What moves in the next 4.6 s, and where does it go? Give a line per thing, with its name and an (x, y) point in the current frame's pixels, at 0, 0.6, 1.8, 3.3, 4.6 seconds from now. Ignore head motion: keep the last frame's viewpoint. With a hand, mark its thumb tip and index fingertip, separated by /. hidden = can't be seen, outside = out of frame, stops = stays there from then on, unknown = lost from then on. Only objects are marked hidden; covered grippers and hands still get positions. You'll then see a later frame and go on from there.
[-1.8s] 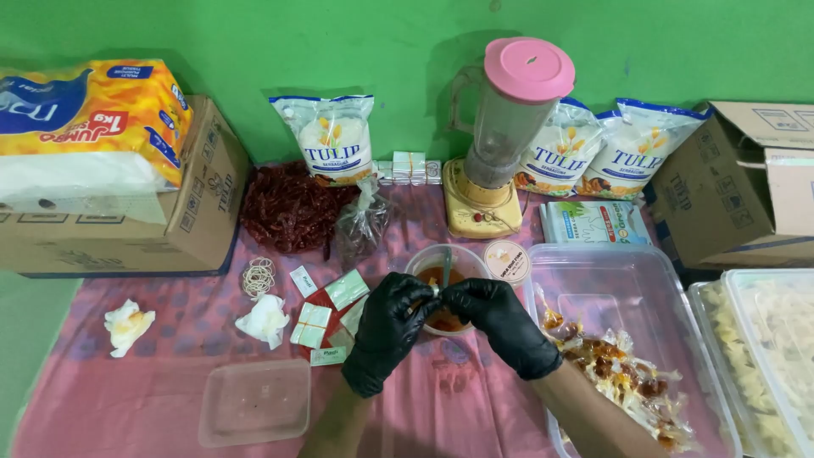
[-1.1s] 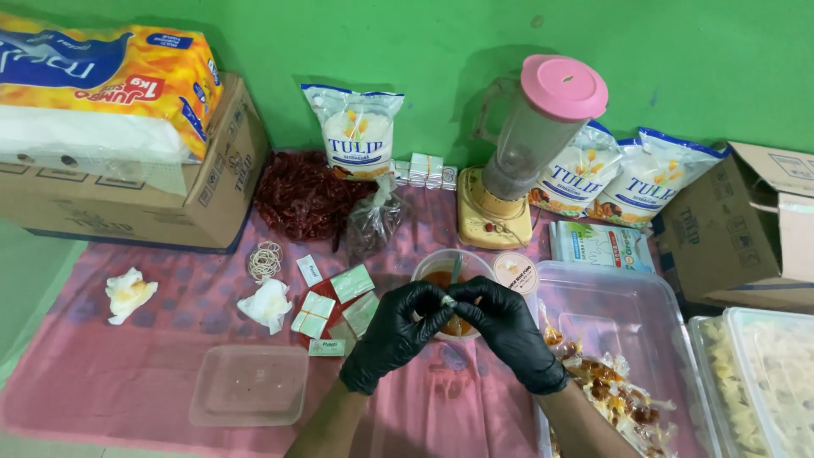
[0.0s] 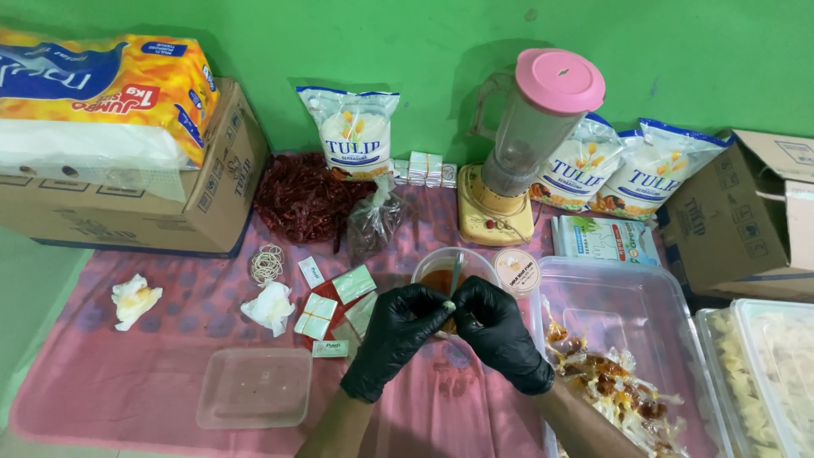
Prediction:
left hand: (453, 308)/(453, 304) (444, 301)/(439, 298) (447, 310)/(445, 307) (459, 318)/(451, 312) (438, 296)/(445, 283)
right hand: (453, 308)/(451, 310) (455, 304)/(452, 308) (457, 310)/(451, 302) (466, 293)/(461, 294) (465, 288)/(460, 284)

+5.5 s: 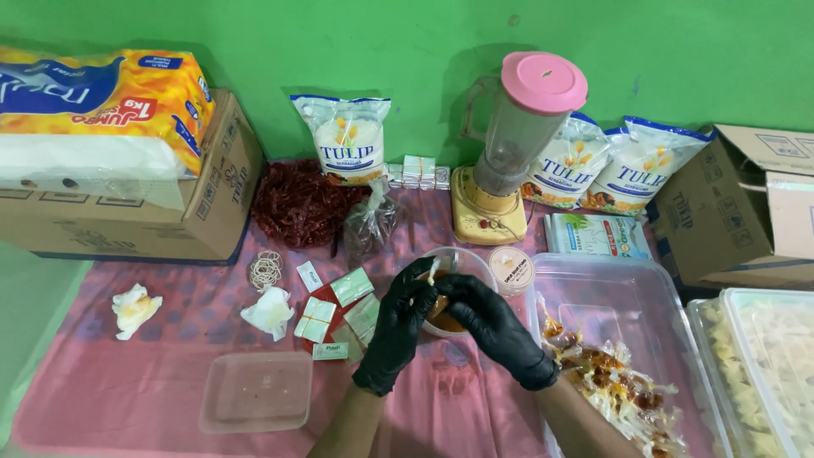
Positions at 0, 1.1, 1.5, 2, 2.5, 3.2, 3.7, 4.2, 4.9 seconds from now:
small knotted sauce pouch: (436, 300) (445, 301) (443, 305) (447, 301) (452, 304) (464, 304) (531, 316) (605, 366) hidden
left hand: (438, 290)/(437, 269) (437, 294)/(438, 283) (443, 291)/(441, 292) (448, 298)/(445, 294) (457, 288)/(451, 284) (480, 312)/(471, 297) (429, 318)/(432, 306) (359, 316)/(352, 304) (360, 307)/(361, 314)
right hand: (444, 303)/(437, 276) (453, 304)/(445, 294) (450, 316)/(443, 302) (453, 313)/(440, 301) (443, 309)/(439, 302) (464, 300)/(468, 294) (541, 315)/(537, 299) (626, 383)/(616, 360) (477, 371)/(469, 355)

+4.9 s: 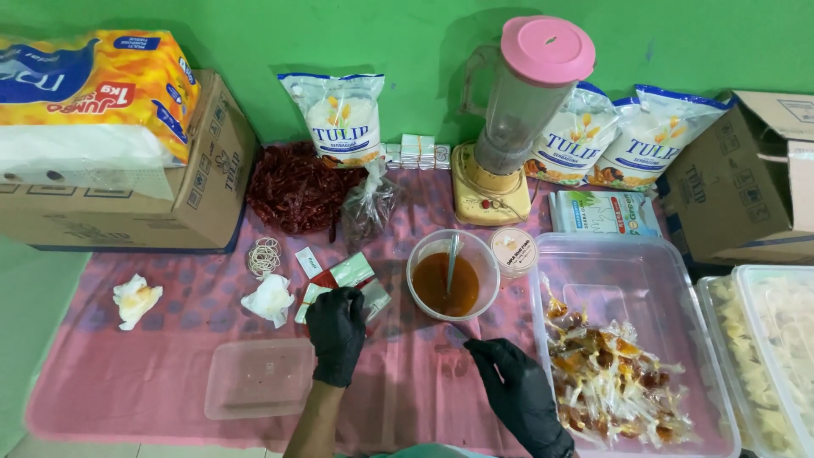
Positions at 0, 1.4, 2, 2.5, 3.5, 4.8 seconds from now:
small clear plastic bag: hidden (430, 297) (457, 264) (432, 291) (467, 280) (444, 295)
stack of clear plastic bags: (371, 299) (375, 294) (355, 308) (335, 340) stops
small clear plastic bag: hidden hidden hidden (407, 275) (357, 307) (345, 312)
left hand: (359, 293)/(359, 300) (375, 297)/(379, 280) (366, 306)/(329, 274) (424, 294)/(427, 281) (356, 301)/(349, 297) (418, 273)/(416, 272)
right hand: (477, 357)/(468, 340) (443, 291)/(439, 282) (474, 272)/(468, 258) (442, 309)/(435, 302) (489, 275)/(479, 265) (474, 299)/(469, 300)

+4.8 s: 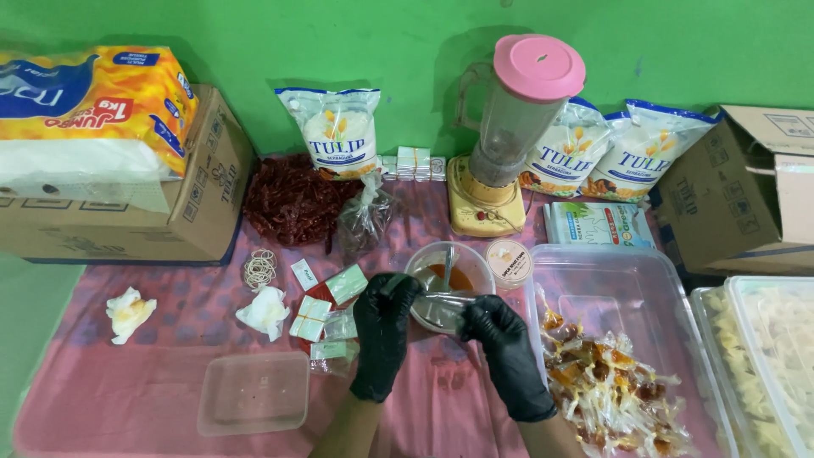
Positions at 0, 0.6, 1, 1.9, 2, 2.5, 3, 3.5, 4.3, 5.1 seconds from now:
small clear plastic bag: (441, 308) (449, 305) (442, 324) (441, 300) (441, 302) (442, 298) (451, 296) (449, 294) (447, 295) (444, 289)
left hand: (415, 285)/(414, 285) (427, 328)/(423, 313) (439, 311)/(443, 308) (434, 303)/(433, 299) (437, 307)/(435, 300) (451, 311)/(437, 288) (444, 311)/(439, 305) (454, 316)/(436, 291) (477, 332)/(444, 303) (441, 306)/(440, 300)
right hand: (471, 312)/(466, 312) (490, 289)/(478, 282) (446, 318)/(454, 319) (449, 318)/(449, 308) (453, 314)/(447, 305) (458, 308)/(451, 300) (456, 308)/(454, 297) (463, 305)/(459, 300) (475, 308)/(469, 299) (462, 307)/(454, 298)

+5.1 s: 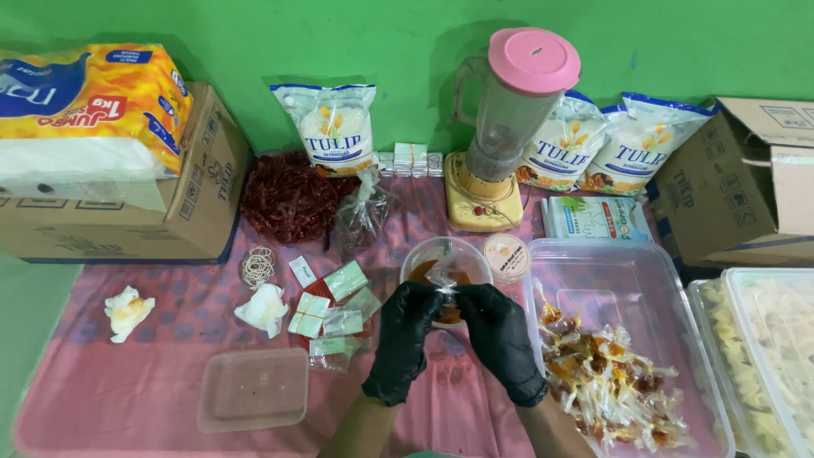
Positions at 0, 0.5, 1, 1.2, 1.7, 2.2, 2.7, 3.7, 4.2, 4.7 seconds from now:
small clear plastic bag: (444, 282) (454, 317) (449, 315) (441, 305) (449, 301) (442, 300) (444, 293) (448, 294) (448, 294) (443, 308)
left hand: (441, 299)/(440, 294) (455, 328)/(457, 313) (453, 320)/(450, 314) (436, 303)/(432, 301) (446, 310)/(441, 307) (454, 307)/(444, 294) (447, 293)/(443, 285) (444, 293)/(441, 292) (451, 299)/(441, 284) (463, 316)/(453, 281)
right hand: (462, 300)/(454, 292) (463, 304)/(459, 316) (461, 304)/(445, 294) (447, 321)/(443, 296) (464, 312)/(470, 290) (459, 305)/(454, 288) (456, 318)/(456, 284) (454, 303)/(459, 283) (464, 293)/(460, 283) (452, 293)/(452, 283)

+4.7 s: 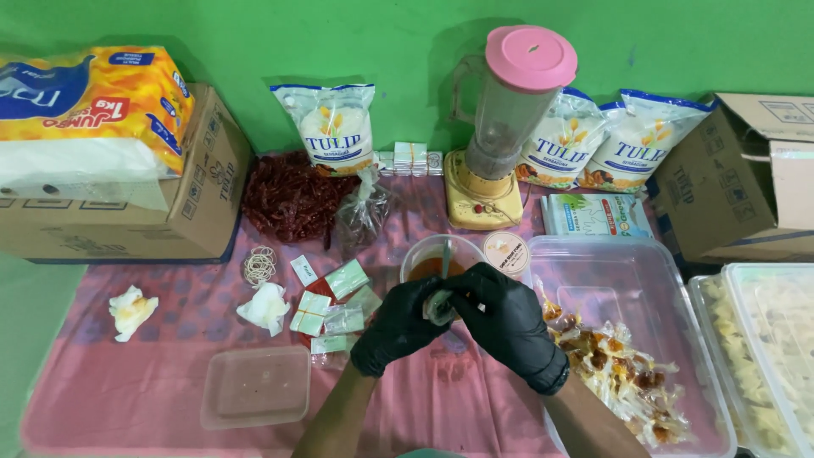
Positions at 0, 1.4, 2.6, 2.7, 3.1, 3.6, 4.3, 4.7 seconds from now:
small clear plastic bag: (440, 307) (420, 303) (412, 297) (417, 296) (408, 296) stops
metal spoon: (446, 258) (448, 282) (446, 294) (445, 292) (441, 282) (452, 279) (455, 268) (443, 292)
left hand: (461, 315)/(450, 280) (437, 305)/(425, 296) (443, 302)/(416, 293) (448, 303)/(423, 290) (438, 299)/(418, 280) (436, 295)/(417, 287) (438, 296)/(417, 289) (426, 288)/(413, 285)
right hand: (448, 292)/(448, 282) (444, 247)/(444, 230) (453, 282)/(457, 281) (444, 290)/(447, 288) (453, 278)/(457, 278) (458, 270)/(464, 265) (464, 260)/(466, 254) (454, 276)/(450, 282)

